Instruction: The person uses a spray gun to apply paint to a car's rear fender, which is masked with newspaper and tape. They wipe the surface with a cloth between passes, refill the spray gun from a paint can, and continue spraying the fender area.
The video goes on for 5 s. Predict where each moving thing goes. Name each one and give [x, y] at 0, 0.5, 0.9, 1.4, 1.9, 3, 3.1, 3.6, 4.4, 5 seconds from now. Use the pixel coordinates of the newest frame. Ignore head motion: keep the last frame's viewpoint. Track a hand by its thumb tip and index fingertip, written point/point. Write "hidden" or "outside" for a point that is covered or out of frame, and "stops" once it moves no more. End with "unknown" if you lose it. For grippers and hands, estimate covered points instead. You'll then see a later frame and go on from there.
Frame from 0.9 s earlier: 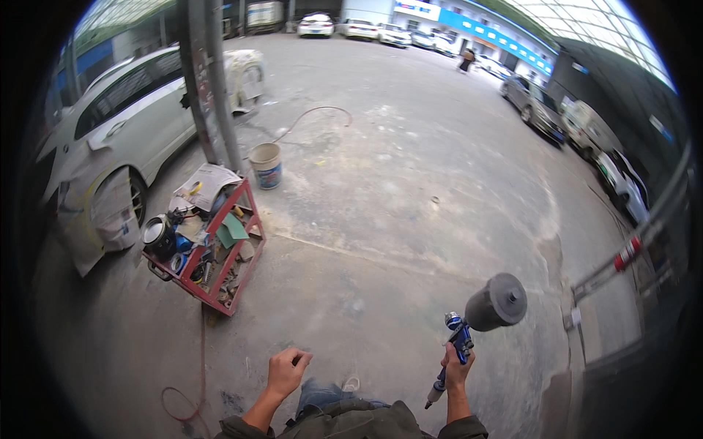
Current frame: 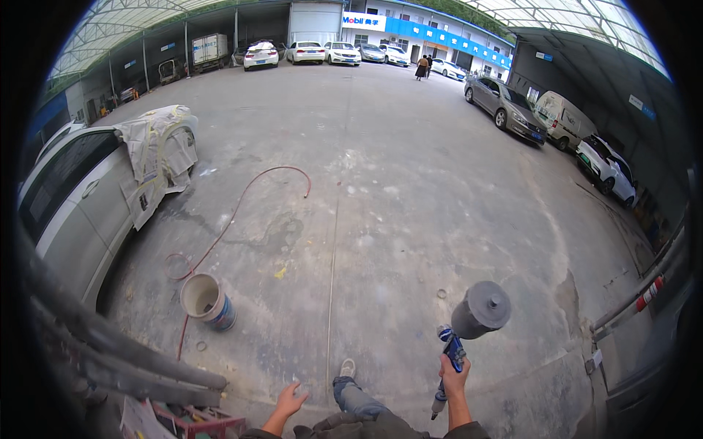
blue spray gun with gray cup: [453, 342] [381, 193] [361, 155] [350, 156] [345, 187] [322, 105] [320, 91] [320, 46] [286, 42] [299, 45]
red air hose: [253, 181] [253, 181] [253, 181] [253, 181] [277, 175] [282, 129] [279, 125] [268, 125] [278, 121] [273, 151]
left hand: [307, 397]/[297, 386] [276, 311]/[280, 318] [256, 245]/[259, 250] [282, 204]/[279, 208] [305, 205]/[301, 203] [294, 109]/[295, 107] [294, 99]/[296, 93] [300, 77]/[299, 78] [284, 69]/[288, 75] [266, 121]/[262, 125]
right hand: [442, 356]/[446, 361] [374, 201]/[377, 200] [355, 159]/[358, 161] [347, 158]/[348, 160] [342, 186]/[346, 189] [320, 107]/[321, 109] [317, 93]/[318, 95] [320, 47]/[320, 50] [284, 45]/[286, 47] [294, 48]/[295, 49]

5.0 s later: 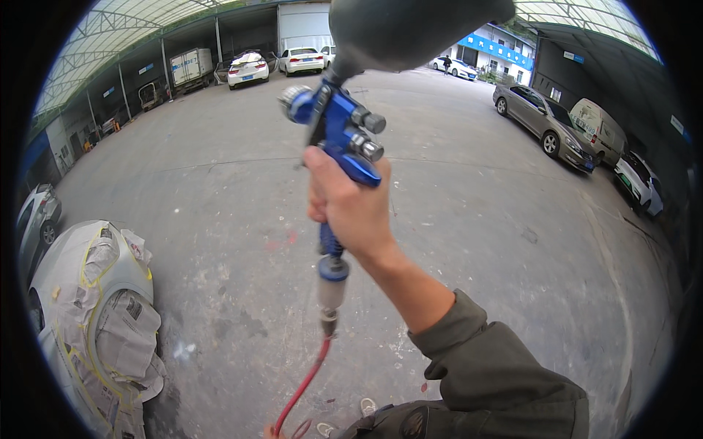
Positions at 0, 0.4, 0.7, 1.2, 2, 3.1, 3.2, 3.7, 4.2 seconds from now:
blue spray gun with gray cup: [338, 126] [361, 257] [325, 279] [241, 310] [129, 338] [156, 342] [159, 342] [175, 345] [181, 348]
red air hose: [302, 389] [380, 397] [377, 407] outside hidden [171, 430] [172, 433] [163, 438] hidden
left hand: [281, 421]/[273, 419] outside outside outside unknown
right hand: [302, 156]/[309, 170] [354, 277]/[360, 247] [324, 303]/[326, 279] [230, 328]/[235, 327] [128, 347]/[129, 339] [154, 347]/[158, 341] [157, 346]/[161, 341] [174, 347]/[175, 345] [176, 356]/[180, 348]

